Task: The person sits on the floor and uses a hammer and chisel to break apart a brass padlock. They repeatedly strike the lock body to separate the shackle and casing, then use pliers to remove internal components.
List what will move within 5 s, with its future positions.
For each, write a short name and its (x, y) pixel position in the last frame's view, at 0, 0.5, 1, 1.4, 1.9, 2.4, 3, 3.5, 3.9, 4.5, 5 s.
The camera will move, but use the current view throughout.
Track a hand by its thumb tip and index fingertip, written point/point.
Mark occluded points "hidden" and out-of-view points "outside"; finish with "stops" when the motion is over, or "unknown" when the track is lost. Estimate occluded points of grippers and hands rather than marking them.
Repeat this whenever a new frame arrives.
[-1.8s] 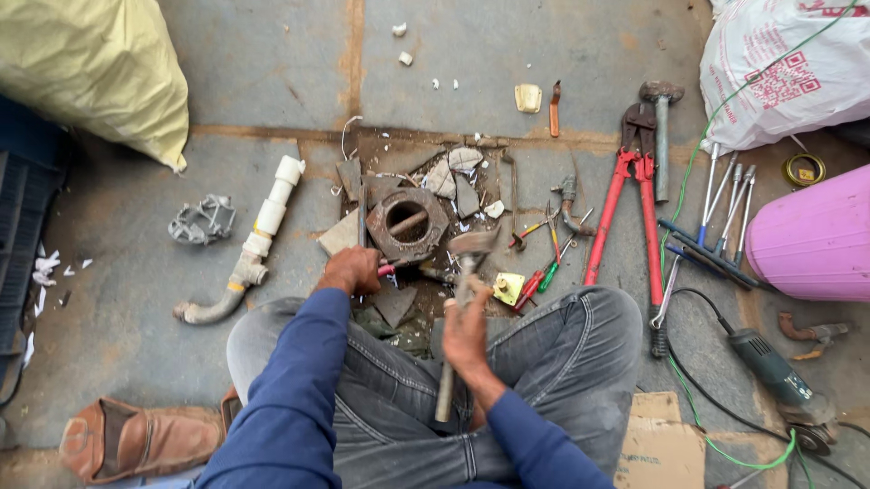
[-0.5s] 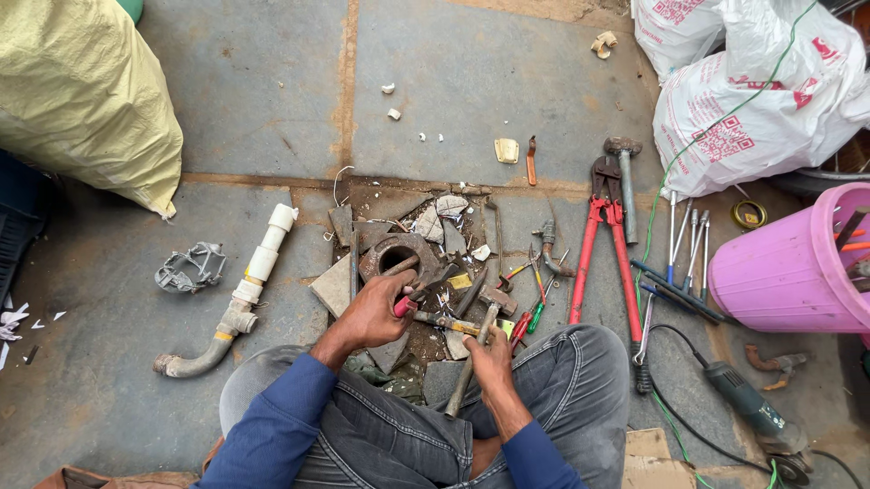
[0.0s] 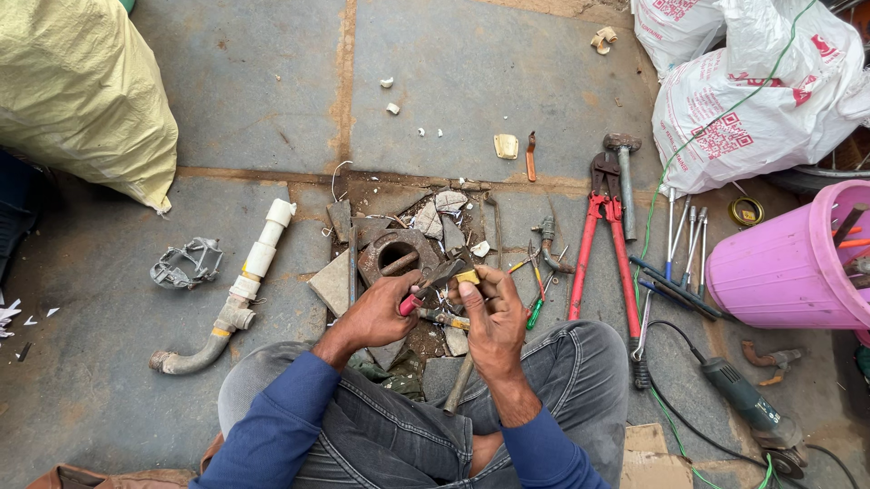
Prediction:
pliers with red-pink handles: (413, 299) (410, 299) (407, 295) (402, 297) (388, 303) (385, 294) (404, 293) (395, 281) (390, 270) (381, 261) (378, 262)
small brass padlock: (466, 276) (469, 276) (467, 308) (464, 324) (461, 348) (464, 342) (482, 291) (494, 285) (474, 297) (439, 305) (427, 304)
left hand: (413, 311)/(419, 292) (419, 304)/(419, 274) (401, 291)/(411, 263) (395, 275)/(398, 270) (396, 268)/(389, 284) (382, 258)/(382, 265) (399, 299)/(419, 265) (378, 288)/(403, 255) (412, 287)/(417, 268) (419, 289)/(403, 276) (418, 288)/(402, 273)
right hand: (465, 285)/(470, 266) (474, 291)/(478, 273) (475, 311)/(478, 300) (476, 323)/(478, 315) (474, 338)/(480, 334) (477, 338)/(483, 335) (497, 303)/(495, 298) (510, 292)/(505, 286) (479, 314)/(488, 303) (442, 320)/(449, 307) (426, 321)/(438, 299)

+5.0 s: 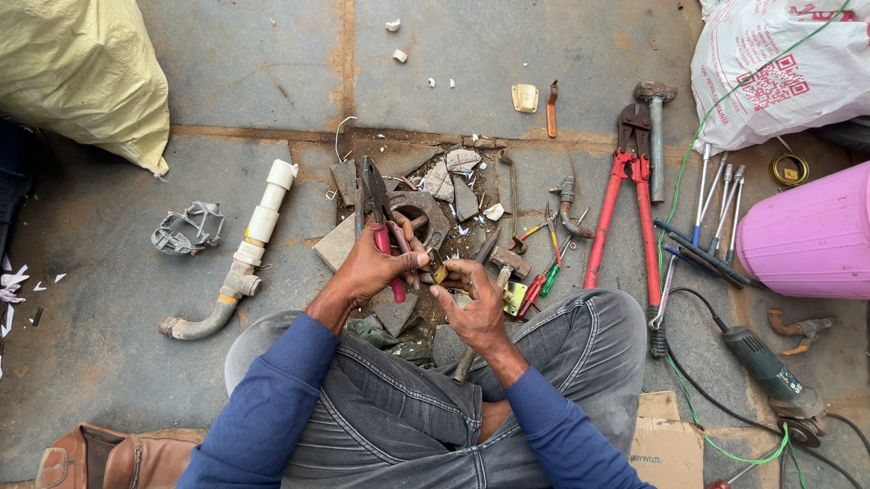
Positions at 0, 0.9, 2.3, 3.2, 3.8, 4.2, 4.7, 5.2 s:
pliers with red-pink handles: (383, 228) (370, 226) (399, 259) (379, 257) (388, 250) stops
small brass padlock: (436, 273) (434, 236) (453, 247) (425, 236) (432, 231) stops
left hand: (426, 256)/(409, 240) (377, 248)/(375, 237) (397, 256)/(388, 245) (393, 269)/(367, 250) (392, 260)/(375, 242) (384, 255)/(380, 243) (385, 254)/(380, 242) (394, 255)/(383, 240)
right hand: (435, 290)/(448, 267) (447, 243)/(447, 234) (466, 260)/(473, 243) (526, 252)/(532, 244) (536, 255)/(543, 247) (526, 257)/(529, 246) (578, 226)/(585, 215) (620, 233)/(629, 221)

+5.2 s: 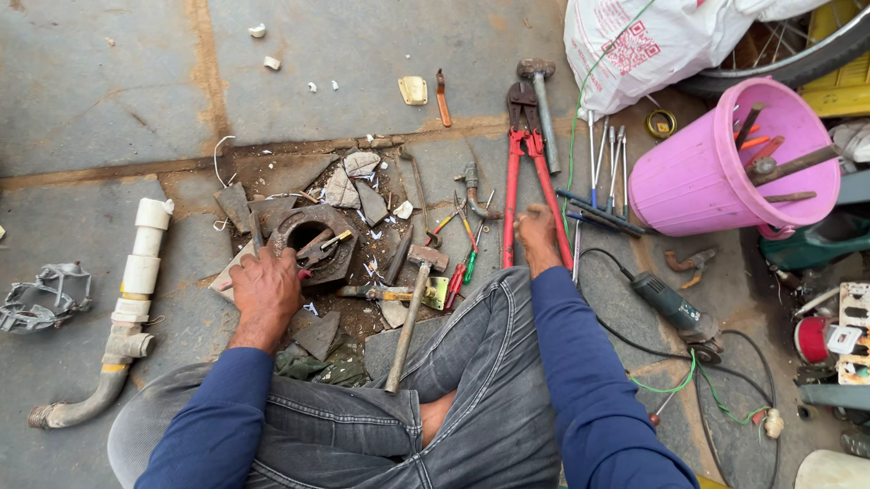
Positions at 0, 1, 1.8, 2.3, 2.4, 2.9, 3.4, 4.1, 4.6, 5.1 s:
pliers with red-pink handles: (292, 265) (228, 230) (216, 231) (280, 264) (288, 266) (288, 265) (293, 255) (304, 258) stops
small brass padlock: (339, 238) (234, 165) (219, 167) (311, 226) (326, 235) (330, 239) (333, 236) (332, 243) stops
steel chisel with a mushroomed head: (257, 235) (257, 235) (220, 266) (410, 283) (437, 268) (463, 226) (460, 205) (336, 222) (329, 223) (320, 234)
left hand: (300, 276)/(284, 262) (223, 240)/(201, 240) (215, 250)/(187, 239) (281, 279)/(255, 260) (289, 287)/(268, 262) (291, 280)/(274, 266) (286, 266)/(277, 261) stops
right hand: (521, 209)/(528, 196) (379, 291)/(375, 280) (246, 311)/(254, 298) (447, 253)/(443, 241) (464, 246)/(462, 231) (472, 210)/(483, 197) (450, 213)/(455, 200) (358, 227)/(363, 228) (354, 228)/(358, 229) (345, 237)/(340, 229)

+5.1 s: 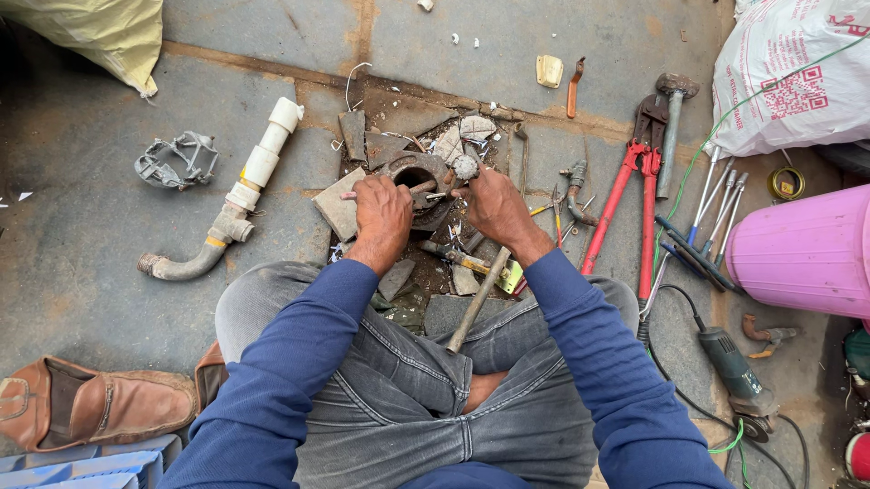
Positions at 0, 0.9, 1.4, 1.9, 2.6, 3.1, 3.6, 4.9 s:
pliers with red-pink handles: (404, 201) (398, 205) (395, 206) (392, 207) (379, 210) stops
steel chisel with a mushroomed head: (462, 179) (458, 173) (459, 175) (458, 175) (450, 152) (453, 154) (451, 143) (457, 138)
left hand: (395, 207)/(385, 198) (391, 213)/(381, 197) (387, 218)/(380, 195) (396, 229)/(388, 191) (487, 146)/(489, 132) (488, 143)/(485, 160) (488, 133)/(483, 148) (486, 123)/(478, 144)
right hand: (469, 191)/(469, 182) (465, 190)/(465, 178) (467, 190)/(461, 177) (461, 189)/(466, 182) (464, 182)/(459, 176) (457, 214)/(464, 190) (454, 192)/(451, 185) (454, 189)/(453, 173)

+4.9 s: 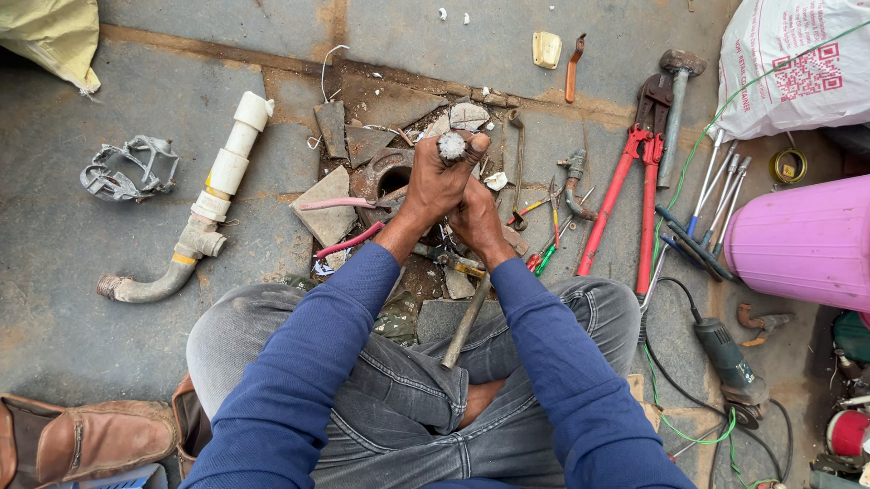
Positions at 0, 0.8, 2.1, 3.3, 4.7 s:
hammer with a rusty head and long handle: (481, 292) (481, 292) (483, 292) (550, 258) (647, 250)
steel chisel with a mushroomed head: (451, 156) (450, 156) (461, 163) (469, 183) (462, 173)
left hand: (485, 142)/(475, 161) (485, 140)/(474, 161) (497, 144)/(472, 173) (500, 176)/(506, 161) (489, 164)/(479, 173)
right hand: (448, 200)/(446, 183) (445, 198)/(449, 186) (475, 260)/(499, 249) (544, 285)/(554, 238) (651, 286)/(641, 295)

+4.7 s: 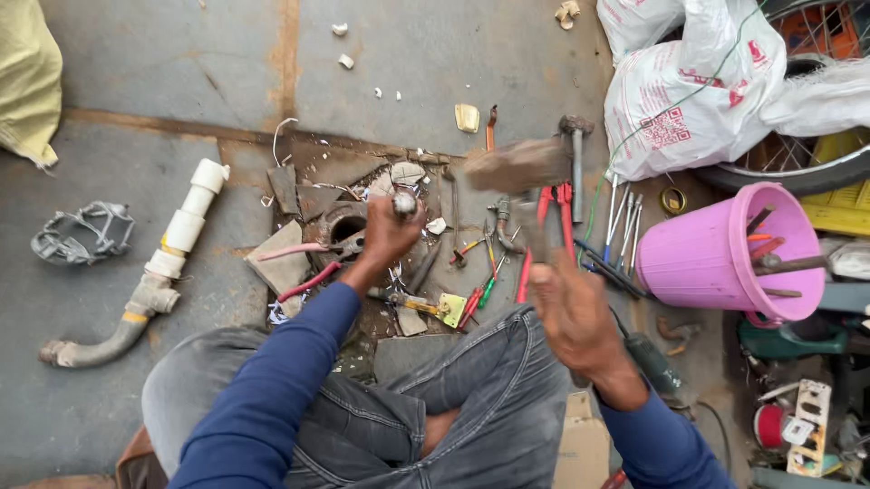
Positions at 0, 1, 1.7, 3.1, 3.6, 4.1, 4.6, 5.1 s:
hammer with a rusty head and long handle: (544, 251) (427, 330) (425, 337) stops
pliers with red-pink handles: (328, 258) (328, 258) (328, 258) (328, 258) (328, 258) (320, 281) (306, 281) hidden
small brass padlock: hidden (383, 225) (379, 221) (383, 203) (422, 249) (413, 261) (358, 200) (349, 187)
steel chisel with a mushroomed head: (402, 211) (360, 157) (351, 151) (342, 156) (322, 256) (273, 271) (298, 172) (293, 146)
left hand: (424, 202)/(416, 210) (373, 156)/(372, 156) (359, 149)/(369, 154) (366, 162)/(354, 173) (360, 246)/(355, 230) (330, 246)/(303, 238) (329, 169)/(315, 180) (322, 130)/(315, 155)
right hand: (543, 272)/(542, 284) (417, 322)/(430, 310) (395, 232)/(390, 223) (388, 224)/(394, 214) (418, 261)/(425, 248) (400, 269)/(407, 255) (358, 214)/(357, 199) (349, 209)/(349, 191)

